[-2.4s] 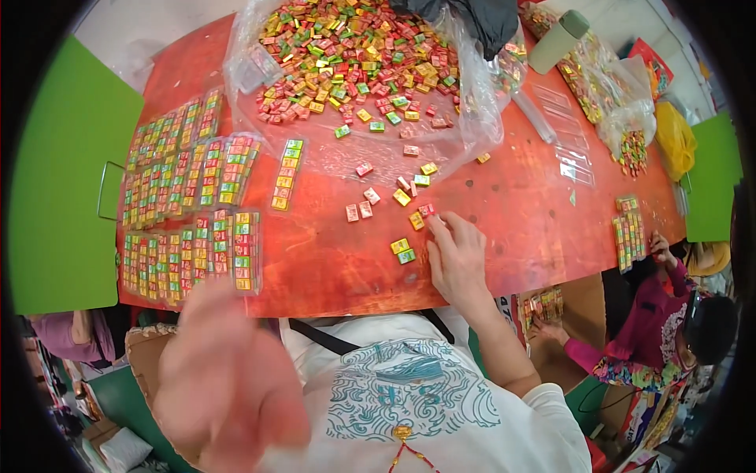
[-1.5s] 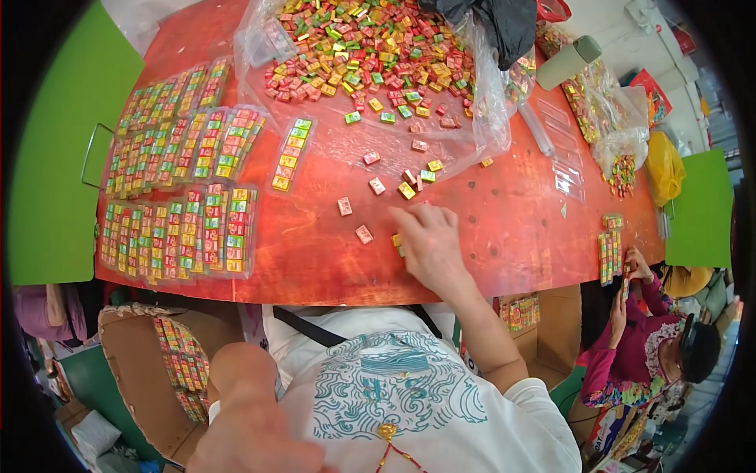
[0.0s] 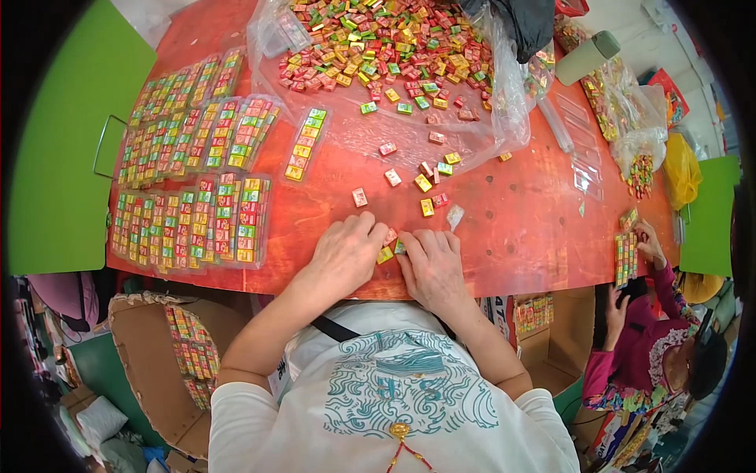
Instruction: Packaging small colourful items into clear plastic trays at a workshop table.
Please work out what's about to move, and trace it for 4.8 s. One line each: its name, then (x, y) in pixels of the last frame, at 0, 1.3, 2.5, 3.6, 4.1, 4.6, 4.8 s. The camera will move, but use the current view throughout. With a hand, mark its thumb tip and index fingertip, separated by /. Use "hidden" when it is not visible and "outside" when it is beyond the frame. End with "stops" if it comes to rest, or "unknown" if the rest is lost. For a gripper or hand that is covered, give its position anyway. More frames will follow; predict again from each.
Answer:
yellow wrapped candy: (426, 207) (426, 207) (426, 207) (395, 238) (392, 241) (386, 242) (381, 239)
red wrapped candy: (439, 200) (439, 200) (439, 200) (406, 232) (398, 233) stops
yellow wrapped candy: (423, 182) (423, 182) (423, 182) (423, 182) (422, 196) (422, 209) (419, 214)
left hand: (373, 246)/(379, 233) (367, 249)/(375, 235) (381, 262)/(376, 233) (366, 235)/(358, 206) (403, 256)/(408, 227) (395, 252)/(401, 228) (393, 250)/(399, 222)
right hand: (403, 257)/(402, 234) (380, 274)/(381, 255) (399, 252)/(405, 231) (408, 242)/(415, 229) (396, 186)/(394, 170) (426, 214)/(425, 200) (409, 235)/(406, 214)

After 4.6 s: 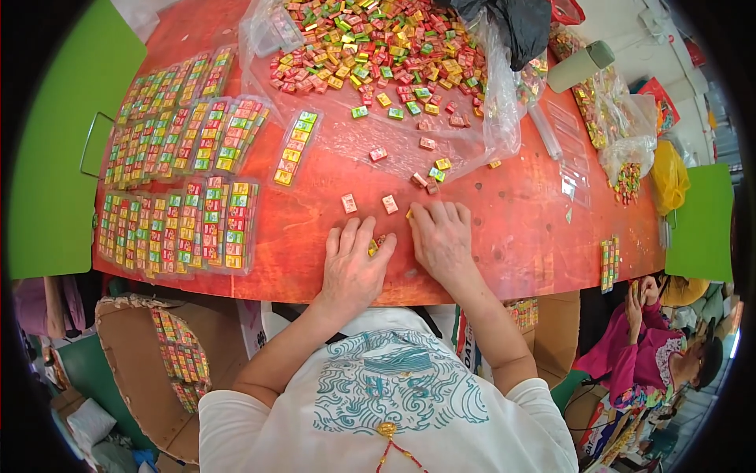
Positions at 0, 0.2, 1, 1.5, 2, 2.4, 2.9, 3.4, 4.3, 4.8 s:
clear plastic tray: (574, 187) (574, 187) (574, 187) (574, 187) (574, 187) (571, 197) (514, 220) (463, 229) (432, 264) (396, 280)
clear plastic tray: (573, 174) (573, 174) (573, 174) (573, 174) (573, 174) (569, 186) (525, 226) (497, 247) (491, 258) (487, 266)
yellow wrapped candy: (410, 216) (407, 221) (394, 239) stops
pink wrapped candy: (390, 203) (390, 203) (399, 231) (404, 230) (404, 230) (404, 230) (404, 230) (404, 230) (404, 230) hidden
left hand: (383, 259)/(389, 235) (381, 256)/(387, 229) (382, 256)/(386, 230) (367, 264)/(370, 232) (364, 261)/(368, 234) (360, 262)/(363, 235) (365, 264)/(368, 231) (353, 273)/(348, 230) (360, 266)/(356, 237) (358, 261)/(354, 233)
right hand: (413, 220)/(413, 207) (396, 242)/(394, 221) (408, 244)/(399, 220) (444, 232)/(446, 205) (536, 153)/(552, 137) (544, 183)/(562, 180) (463, 234)/(491, 209) (440, 257)/(442, 227) (448, 245)/(444, 230) (399, 245)/(394, 222)

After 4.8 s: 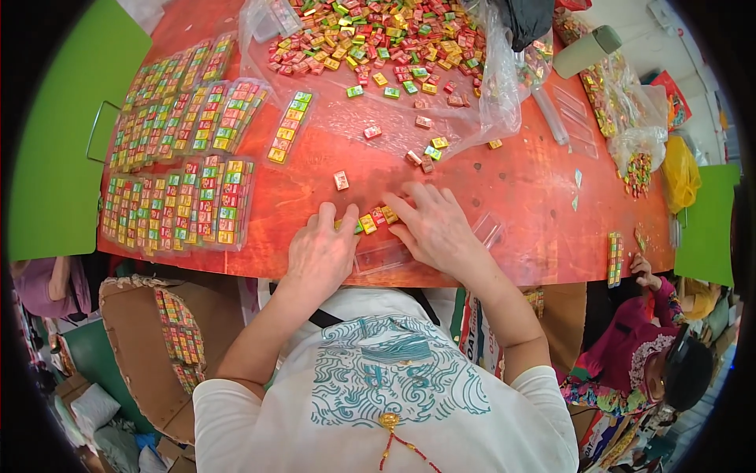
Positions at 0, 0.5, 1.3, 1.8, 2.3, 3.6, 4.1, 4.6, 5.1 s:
clear plastic tray: (384, 255) (384, 255) (396, 255) (393, 253) (397, 251) (394, 252) (401, 249) (384, 237) (299, 205)
green wrapped candy: (357, 227) (368, 239) (386, 258) (386, 255) (383, 252) (386, 252) (388, 254) (368, 245) (294, 207)
yellow wrapped candy: (367, 223) (381, 236) (395, 254) (396, 251) (393, 247) hidden (398, 249) hidden hidden
red wrapped candy: (378, 218) (393, 231) hidden hidden hidden hidden (409, 245) (390, 237) (348, 218)
yellow wrapped candy: (389, 214) (398, 226) (414, 245) (414, 240) (415, 239) (419, 238) (419, 241) (400, 230) (308, 185)
pink wrapped candy: hidden hidden hidden hidden (428, 237) (429, 234) (429, 236) (411, 225) (314, 174)
left hand: (353, 240)/(350, 211) (366, 251)/(368, 228) (378, 290)/(380, 236) (393, 276)/(374, 218) (365, 278)/(346, 226) (367, 283)/(369, 241) (379, 283)/(384, 237) (368, 259)/(383, 226) (311, 226)/(302, 189)
right hand: (395, 224)/(390, 200) (404, 241)/(397, 219) (411, 274)/(403, 256) (410, 265)/(402, 249) (385, 277)/(375, 256) (391, 276)/(382, 257) (427, 267)/(421, 251) (460, 255)/(461, 238) (352, 217)/(341, 186)

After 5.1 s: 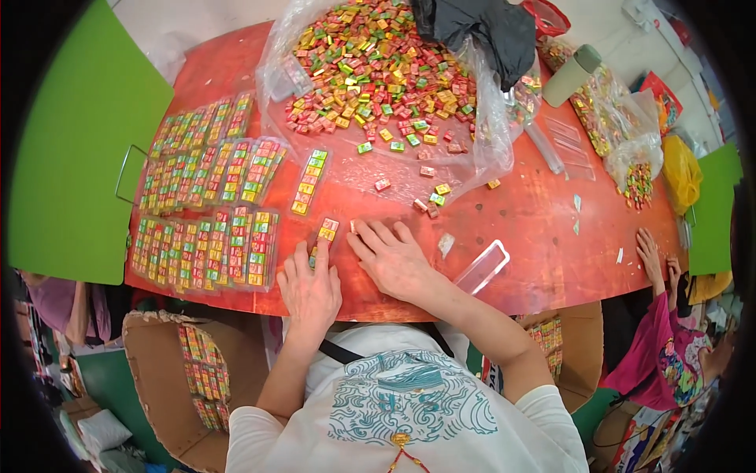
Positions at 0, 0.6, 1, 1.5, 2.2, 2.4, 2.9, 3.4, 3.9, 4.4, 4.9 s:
clear plastic tray: (482, 268) (472, 250) (416, 278) stops
red wrapped candy: (362, 263) (319, 246) stops
pink wrapped candy: (353, 226) (382, 215) hidden hidden hidden hidden hidden hidden hidden hidden hidden
pink wrapped candy: (419, 206) (419, 206) (419, 206) (418, 206) (389, 206) (392, 214) (395, 232) (396, 231) (397, 231) (395, 224) (392, 222)
pink wrapped candy: (433, 212) (433, 212) (433, 212) hidden hidden hidden hidden (401, 204) (389, 200) stops
green wrapped candy: (437, 200) (437, 200) (437, 200) (426, 203) hidden hidden hidden hidden (443, 207) (436, 206) (421, 216)
left hand: (331, 271)/(321, 238) (396, 236)/(395, 201) (402, 218)/(397, 189) (388, 208)/(385, 194) (373, 204)/(377, 188) (378, 215)/(379, 195) (385, 235)/(388, 215) (387, 243)/(389, 214) (389, 240)/(389, 226) (388, 232)/(383, 229) (387, 230)/(383, 223)
right hand: (367, 262)/(356, 234) (478, 265)/(476, 246) (434, 239)/(428, 222) (431, 219)/(429, 207) (398, 216)/(400, 201) (402, 222)/(401, 206) (400, 238)/(398, 216) (417, 231)/(414, 210) (440, 229)/(437, 214) (440, 211)/(444, 200) (407, 238)/(402, 226)

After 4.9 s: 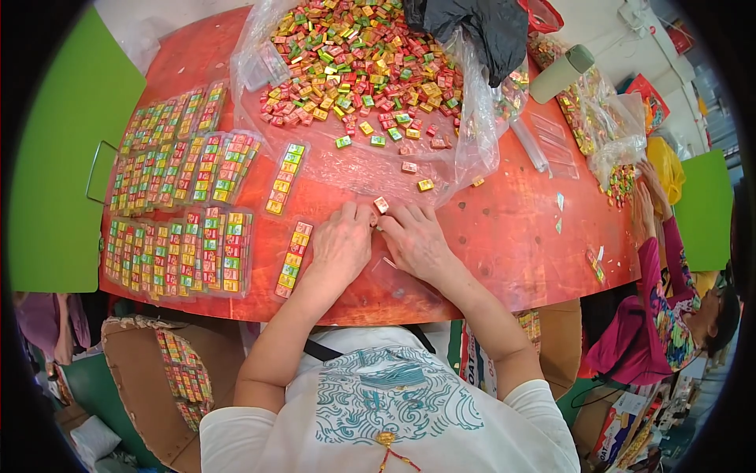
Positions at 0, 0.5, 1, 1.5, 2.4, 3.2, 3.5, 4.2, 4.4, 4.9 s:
pink wrapped candy: (380, 205) (380, 205) (380, 205) (380, 205) (376, 204) hidden hidden hidden hidden (401, 212)
green wrapped candy: (403, 214) (387, 224) stops
yellow wrapped candy: (425, 184) (425, 184) (425, 184) hidden hidden (396, 217) stops
left hand: (367, 227)/(363, 221) (364, 233)/(360, 221) (363, 240)/(355, 227) (373, 243)/(361, 220) stops
right hand: (388, 236)/(383, 224) (392, 233)/(387, 216) (388, 236)/(383, 219) (420, 196)/(421, 181) (388, 199)/(389, 191) (413, 210)/(410, 198) (406, 222)/(403, 208) (412, 202)/(416, 192) (408, 209)/(411, 198) (405, 215)/(404, 196)

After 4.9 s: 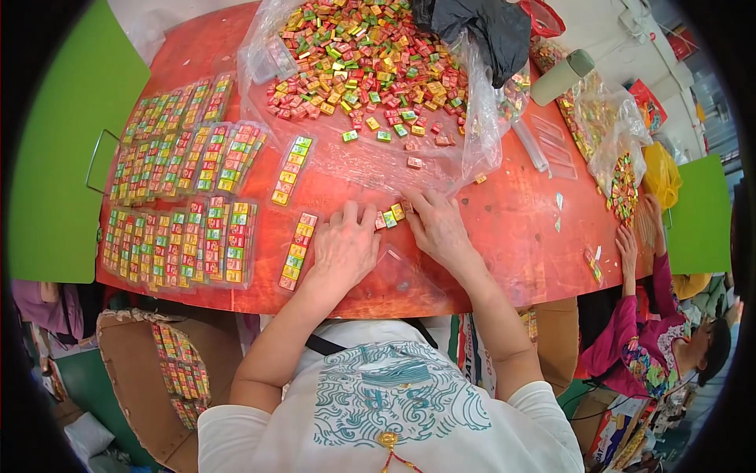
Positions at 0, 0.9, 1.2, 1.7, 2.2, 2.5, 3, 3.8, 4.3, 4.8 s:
clear plastic tray: (403, 270) (385, 266) (390, 267) (390, 267) (391, 270) (388, 271) (390, 277) (393, 273) (410, 265) (406, 268)
pink wrapped candy: (379, 220) hidden hidden hidden (382, 270) (383, 271) (385, 277) (383, 274) (392, 267) hidden
pink wrapped candy: (406, 207) (404, 208) hidden hidden hidden hidden hidden hidden (424, 259) hidden
green wrapped candy: (390, 219) (387, 220) (385, 220) (391, 234) (396, 268) (397, 268) (398, 272) (397, 270) (405, 264) (397, 267)
yellow wrapped candy: (398, 212) (394, 211) (393, 212) (397, 234) (408, 265) (408, 265) (408, 268) (405, 265) (414, 261) (404, 264)
yellow wrapped candy: (481, 177) (481, 177) (481, 177) (481, 177) (481, 177) (481, 177) (481, 177) (481, 177) (483, 178) (447, 242)
left hand: (375, 236)/(366, 217) (376, 233)/(370, 218) (378, 235)/(373, 214) (374, 244)/(378, 226) (360, 264)/(365, 238) (354, 260)/(358, 240) (343, 270)/(356, 243) (367, 289)/(371, 266) (380, 290)/(386, 254) (404, 289)/(417, 260)
right hand: (409, 211)/(408, 192) (403, 264)/(393, 249) (403, 224)/(397, 200) (405, 243)/(400, 224) (419, 274)/(414, 249) (416, 271)/(411, 247) (415, 272)/(411, 250) (409, 269)/(409, 250) (480, 183)/(485, 177) (448, 249)/(450, 232)

